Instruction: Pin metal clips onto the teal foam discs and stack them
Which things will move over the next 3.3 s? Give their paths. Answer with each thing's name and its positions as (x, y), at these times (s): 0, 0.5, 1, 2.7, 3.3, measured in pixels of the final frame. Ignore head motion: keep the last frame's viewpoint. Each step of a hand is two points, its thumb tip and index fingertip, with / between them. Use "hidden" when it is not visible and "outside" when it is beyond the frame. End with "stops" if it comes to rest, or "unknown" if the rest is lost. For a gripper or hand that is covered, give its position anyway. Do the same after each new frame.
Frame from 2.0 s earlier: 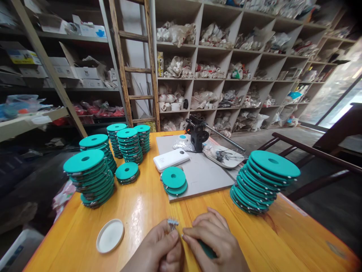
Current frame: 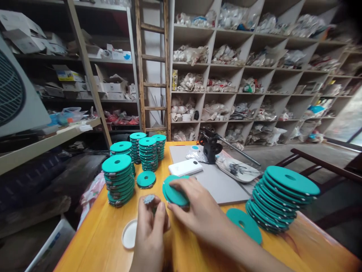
bunch of grey-tipped pins: (149, 199) (176, 221) (176, 216) (188, 222) (185, 223)
teal foam disc: (177, 190) (205, 239) hidden (220, 258) (223, 257)
left hand: (164, 200)/(162, 206) (192, 223)/(193, 229) (191, 219)/(190, 227) (198, 225)/(191, 241) (186, 226)/(186, 221)
right hand: (173, 202)/(170, 189) (208, 257)/(199, 224) unknown

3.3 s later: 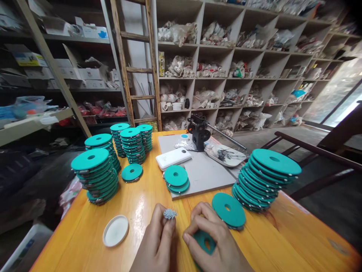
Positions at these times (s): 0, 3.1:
bunch of grey-tipped pins: (169, 215) (162, 210)
teal foam disc: (206, 244) (227, 204)
left hand: (170, 218)/(171, 212) (176, 215)/(177, 222)

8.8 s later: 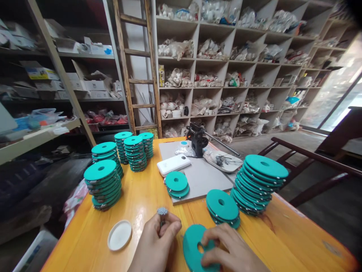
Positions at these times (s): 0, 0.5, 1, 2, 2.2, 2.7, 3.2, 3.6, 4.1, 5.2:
bunch of grey-tipped pins: (162, 213) (171, 218) (174, 218) (171, 215) (177, 220) (146, 200) (160, 207) (156, 230) (141, 233) (165, 214)
teal foam disc: (200, 247) (200, 247) (202, 251) (202, 252) (202, 252) (204, 254) (226, 204) (224, 200) stops
teal foam disc: (100, 169) (100, 169) (100, 169) (100, 169) (100, 169) (100, 169) (100, 169) (100, 169) (126, 175) hidden
left hand: (178, 216)/(175, 225) (176, 222)/(175, 224) (180, 221)/(175, 235) (180, 218)/(174, 229) (183, 222)/(179, 236) (161, 205)/(159, 215) (168, 207)/(166, 218) (153, 221)/(160, 236) (141, 229)/(150, 237) (181, 219)/(179, 227)
right hand: (206, 256)/(195, 250) (183, 223)/(180, 229) (188, 227)/(185, 236) (190, 229)/(187, 239) (188, 229)/(183, 235) (200, 240)/(200, 249) (225, 227)/(222, 219) (141, 185)/(130, 173) (126, 191)/(118, 177) unknown

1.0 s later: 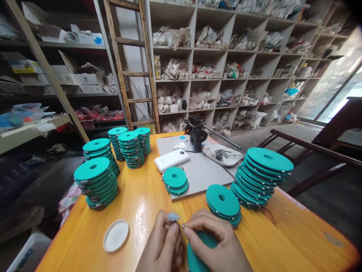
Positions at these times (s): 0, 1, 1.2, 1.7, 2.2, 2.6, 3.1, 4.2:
bunch of grey-tipped pins: (173, 218) (169, 215) (176, 219) (143, 199) (158, 207) (152, 232) (135, 238) (164, 213)
teal foam disc: (203, 250) (203, 251) (203, 251) (205, 253) (227, 201) (226, 195) stops
teal foam disc: (92, 168) (92, 168) (92, 168) (92, 168) (92, 168) (92, 168) (119, 173) hidden
left hand: (179, 222)/(174, 235) (179, 219)/(173, 229) (183, 223)/(178, 236) (159, 204)/(157, 214) (165, 206)/(164, 218) (149, 224)/(158, 238) (135, 234)/(145, 241) (180, 218)/(178, 225)
right hand: (188, 226)/(185, 235) (190, 228)/(187, 238) (188, 229)/(183, 235) (201, 239)/(201, 248) (227, 225)/(224, 216) (136, 184)/(123, 171) (119, 191)/(108, 177) unknown

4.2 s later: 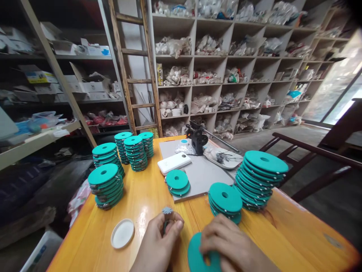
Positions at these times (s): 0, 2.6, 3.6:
bunch of grey-tipped pins: (167, 212) (177, 222) (164, 207)
teal foam disc: hidden (204, 250) (219, 241)
left hand: (182, 217)/(181, 224) (179, 222)/(180, 236) (170, 207)/(168, 219)

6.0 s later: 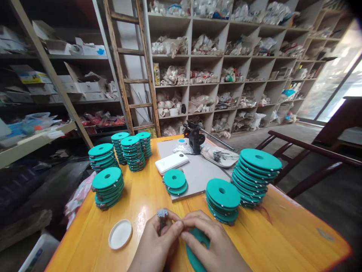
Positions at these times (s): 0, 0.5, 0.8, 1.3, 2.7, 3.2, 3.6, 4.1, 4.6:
bunch of grey-tipped pins: (162, 215) (177, 222) (171, 216) (172, 217) (137, 195) (56, 205) hidden hidden hidden
teal foam disc: (199, 248) (201, 249) (201, 251) (202, 251) hidden (222, 189) stops
stack of teal foam discs: (109, 189) (109, 189) (109, 189) (109, 189) (109, 189) (109, 189) (109, 189) (125, 194) (129, 200)
white plastic lid: (120, 234) (120, 234) (120, 234) (120, 234) (120, 234) (120, 234) (120, 234) (120, 234) (119, 244)
left hand: (181, 219)/(178, 227) (180, 227)/(177, 220) (179, 220)/(176, 232) (182, 222)/(178, 234) (148, 195)/(148, 203) (78, 198)/(83, 197) (93, 183)/(94, 184) (114, 187)/(117, 188) (110, 192)/(117, 194)
right hand: (187, 233)/(180, 230) (184, 223)/(180, 227) (187, 227)/(183, 234) (188, 231)/(186, 241) unknown

